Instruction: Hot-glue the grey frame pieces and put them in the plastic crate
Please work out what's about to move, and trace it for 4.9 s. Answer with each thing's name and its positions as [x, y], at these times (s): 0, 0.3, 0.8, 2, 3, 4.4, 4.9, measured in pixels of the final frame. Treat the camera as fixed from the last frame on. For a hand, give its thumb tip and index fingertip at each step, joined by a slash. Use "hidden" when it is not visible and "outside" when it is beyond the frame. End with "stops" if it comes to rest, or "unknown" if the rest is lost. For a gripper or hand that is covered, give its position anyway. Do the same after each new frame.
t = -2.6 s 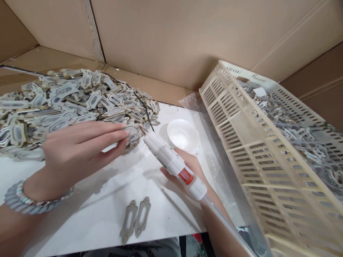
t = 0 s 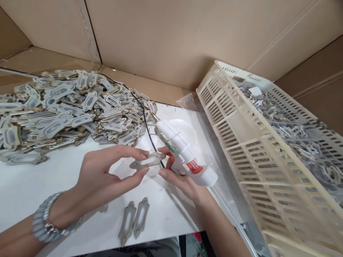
white hot glue gun: [181, 150] [184, 151] hidden [166, 169] [166, 168] [177, 155] [181, 153]
grey frame piece: [148, 161] [153, 168] [152, 178] [110, 135] [112, 136] [56, 92] hidden
left hand: [144, 167]/[144, 161] [150, 166]/[145, 154] [151, 171]/[162, 163] [124, 139]/[113, 126] [123, 142]/[111, 131] [73, 96]/[32, 76] [97, 174]/[109, 162]

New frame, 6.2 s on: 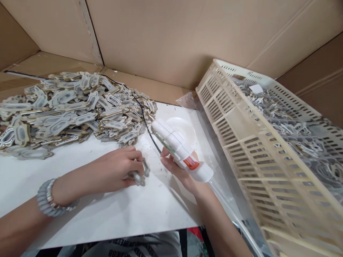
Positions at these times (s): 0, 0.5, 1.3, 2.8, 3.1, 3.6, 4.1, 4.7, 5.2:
white hot glue gun: [178, 148] [179, 149] [159, 159] [175, 149] [177, 154] [177, 160] [165, 168] [163, 165] [162, 164]
grey frame piece: [136, 176] [137, 165] [122, 134] [146, 162] [145, 172] [144, 177] [105, 123] [104, 127] [106, 128]
left hand: [133, 176]/[141, 177] [133, 165]/[137, 164] [121, 134]/[121, 133] [145, 165]/[136, 149] [140, 147]/[153, 156] [143, 169]/[158, 166] [115, 134]/[105, 111] [117, 136]/[102, 118] [120, 138]/[104, 123]
right hand: [159, 159]/[166, 162] [159, 158]/[166, 162] [155, 168]/[157, 169] [148, 169]/[152, 157] [147, 174]/[153, 164] [152, 178]/[156, 170] [152, 177]/[154, 174] [152, 172]/[151, 171] [154, 172]/[153, 172]

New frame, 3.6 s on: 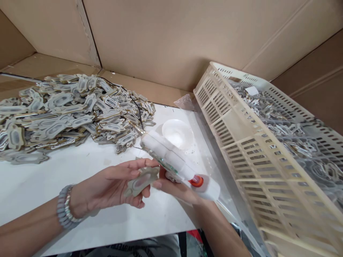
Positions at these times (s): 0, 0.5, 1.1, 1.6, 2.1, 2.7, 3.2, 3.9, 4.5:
white hot glue gun: [175, 163] [163, 171] [161, 168] [161, 166] [161, 166] [162, 165] [163, 163] [171, 149] [177, 147]
grey frame piece: [142, 181] [103, 127] [102, 131] [104, 132] [104, 132] [104, 132] [101, 130] [120, 130] [125, 140]
left hand: [141, 173]/[156, 169] [113, 138]/[102, 114] [114, 140]/[99, 122] [117, 141]/[101, 127] [118, 140]/[102, 127] [114, 140]/[97, 127] [113, 137]/[94, 125] [125, 131]/[122, 125] [132, 136]/[135, 133]
right hand: [150, 182]/[155, 173] [150, 180]/[152, 177] [151, 175]/[150, 174] [152, 175]/[151, 175] [152, 174]/[154, 176] [151, 175]/[155, 176] [153, 173]/[159, 175] [156, 162]/[167, 167] [160, 157]/[169, 163]

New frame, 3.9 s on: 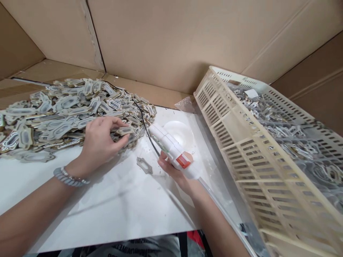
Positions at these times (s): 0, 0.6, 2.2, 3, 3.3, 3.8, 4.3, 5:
white hot glue gun: [171, 149] [177, 147] [189, 139] [183, 143] [181, 146] [162, 154] [148, 160] [152, 147]
grey frame piece: [123, 131] [128, 140] hidden hidden hidden hidden hidden hidden
grey frame piece: [145, 166] [145, 166] [145, 167] [138, 166] [137, 167] [137, 167] [137, 167] hidden
grey frame piece: hidden hidden hidden hidden hidden [102, 106] [123, 143] [154, 174]
left hand: [128, 132]/[125, 126] [135, 136]/[137, 134] [136, 163]/[153, 156] [137, 164]/[139, 161] [108, 108]/[106, 102] [108, 108]/[105, 98] [124, 145]/[120, 137] [146, 173]/[153, 166]
right hand: [157, 161]/[168, 167] [161, 156]/[170, 163] [171, 148]/[175, 152] [166, 151]/[169, 156] [163, 153]/[167, 158] [161, 162]/[161, 160] [163, 168]/[155, 155] [159, 192]/[162, 162]

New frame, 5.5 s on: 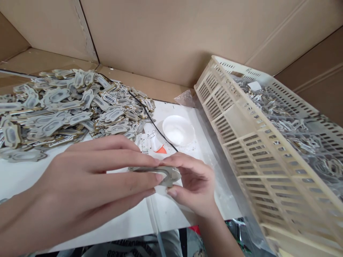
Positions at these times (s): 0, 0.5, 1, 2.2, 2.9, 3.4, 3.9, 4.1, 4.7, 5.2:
grey frame piece: [158, 175] [155, 175] [155, 177] [163, 185] [165, 186] [163, 188] [164, 188] [164, 188] [164, 189] [170, 176]
right hand: [161, 193]/[162, 164] [155, 189]/[157, 168] [155, 187]/[156, 169] [167, 201]/[166, 172] [169, 203]/[166, 176] [169, 204]/[165, 176] [166, 205]/[163, 178] [166, 205]/[163, 179] [167, 205]/[164, 178] [176, 196]/[180, 170]

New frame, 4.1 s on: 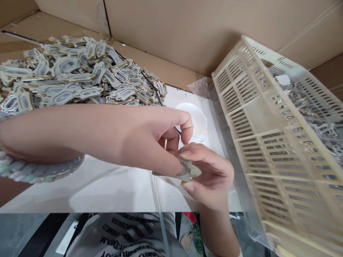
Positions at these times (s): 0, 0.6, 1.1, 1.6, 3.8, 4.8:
grey frame piece: [178, 170] [179, 171] [186, 158] [172, 154] [175, 151] [168, 145]
left hand: [175, 162]/[181, 156] [170, 162]/[186, 157] [171, 162]/[186, 137] [165, 160]/[181, 153] unknown
right hand: [180, 186]/[181, 159] [181, 187]/[181, 159] [190, 179]/[200, 153] [172, 161]/[177, 146] [176, 155]/[181, 145] [178, 159]/[183, 138]

